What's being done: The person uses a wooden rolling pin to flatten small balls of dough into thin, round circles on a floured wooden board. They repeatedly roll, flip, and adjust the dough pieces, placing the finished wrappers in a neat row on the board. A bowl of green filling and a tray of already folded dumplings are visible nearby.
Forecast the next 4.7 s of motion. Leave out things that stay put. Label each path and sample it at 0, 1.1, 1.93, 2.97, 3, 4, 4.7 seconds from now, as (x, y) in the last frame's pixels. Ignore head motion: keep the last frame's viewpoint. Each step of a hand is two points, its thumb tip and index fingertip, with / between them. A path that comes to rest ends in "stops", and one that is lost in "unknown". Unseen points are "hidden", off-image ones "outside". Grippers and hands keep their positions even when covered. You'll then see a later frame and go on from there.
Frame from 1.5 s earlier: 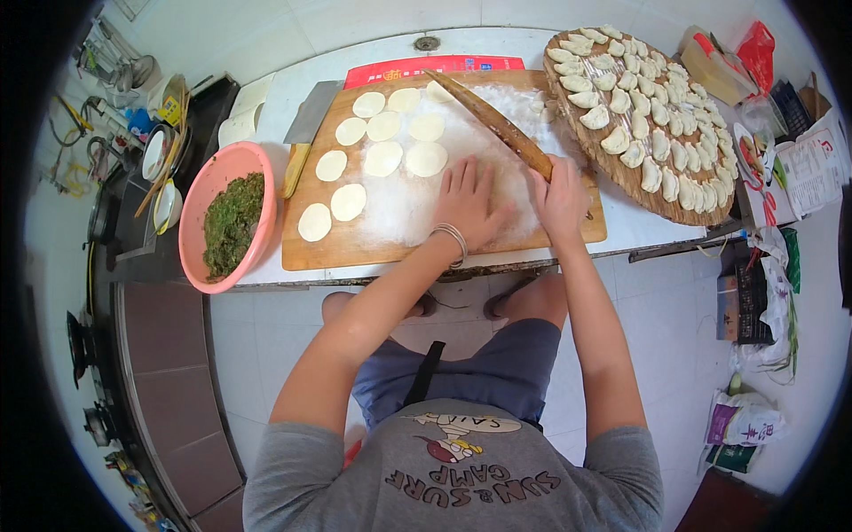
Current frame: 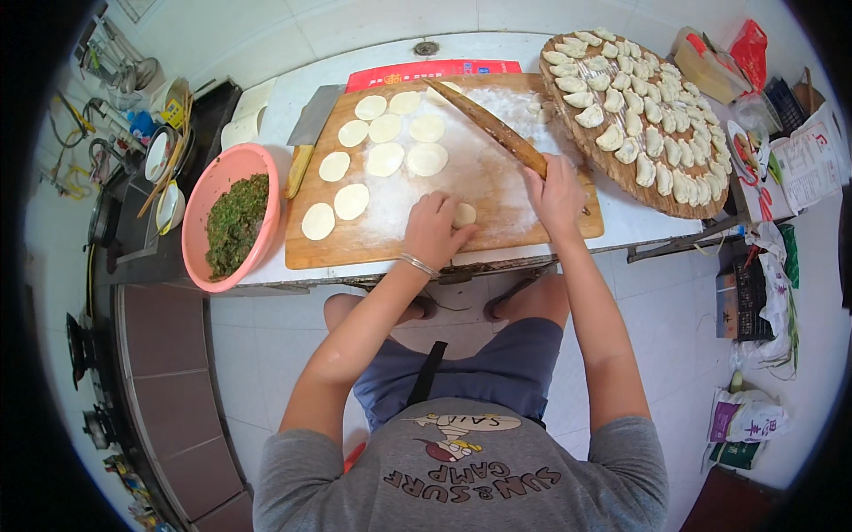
wooden rolling pin: (499, 132) (468, 201) (472, 213) (505, 171) (505, 171) (472, 216) (476, 188)
left hand: (469, 226)/(459, 199) (414, 200)/(403, 169) (426, 222)/(409, 186) (466, 216)/(451, 190) (468, 221)/(454, 190) (419, 224)/(408, 187) (438, 211)/(414, 180)
right hand: (526, 170)/(545, 158) (490, 191)/(496, 160) (502, 225)/(501, 193) (532, 198)/(546, 184) (533, 199)/(547, 184) (501, 211)/(498, 173) (518, 212)/(525, 196)

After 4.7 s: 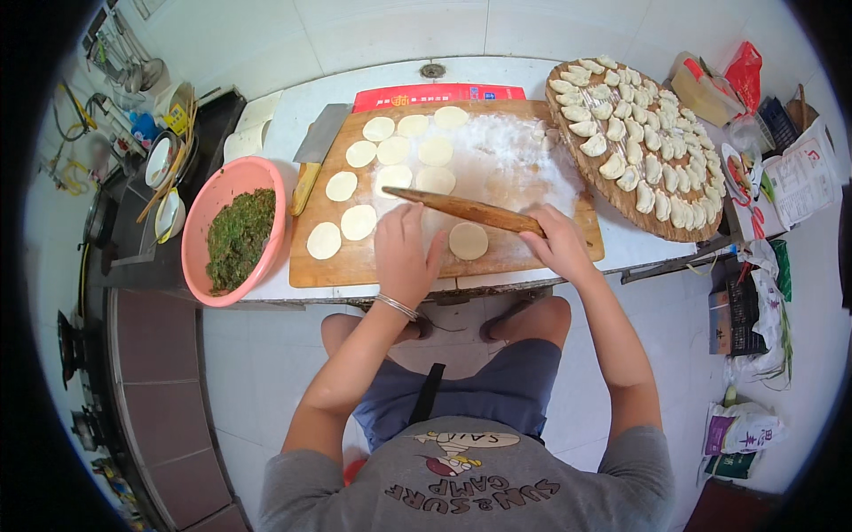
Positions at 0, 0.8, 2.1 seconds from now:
wooden rolling pin: (482, 213) (480, 245) (502, 185)
round piece of dough: (467, 241) (467, 241) (491, 234)
left hand: (446, 236)/(423, 204) (436, 254)/(423, 221) (496, 250)/(492, 223)
right hand: (522, 237)/(530, 222) (509, 242)/(511, 218) (537, 214)/(548, 202)

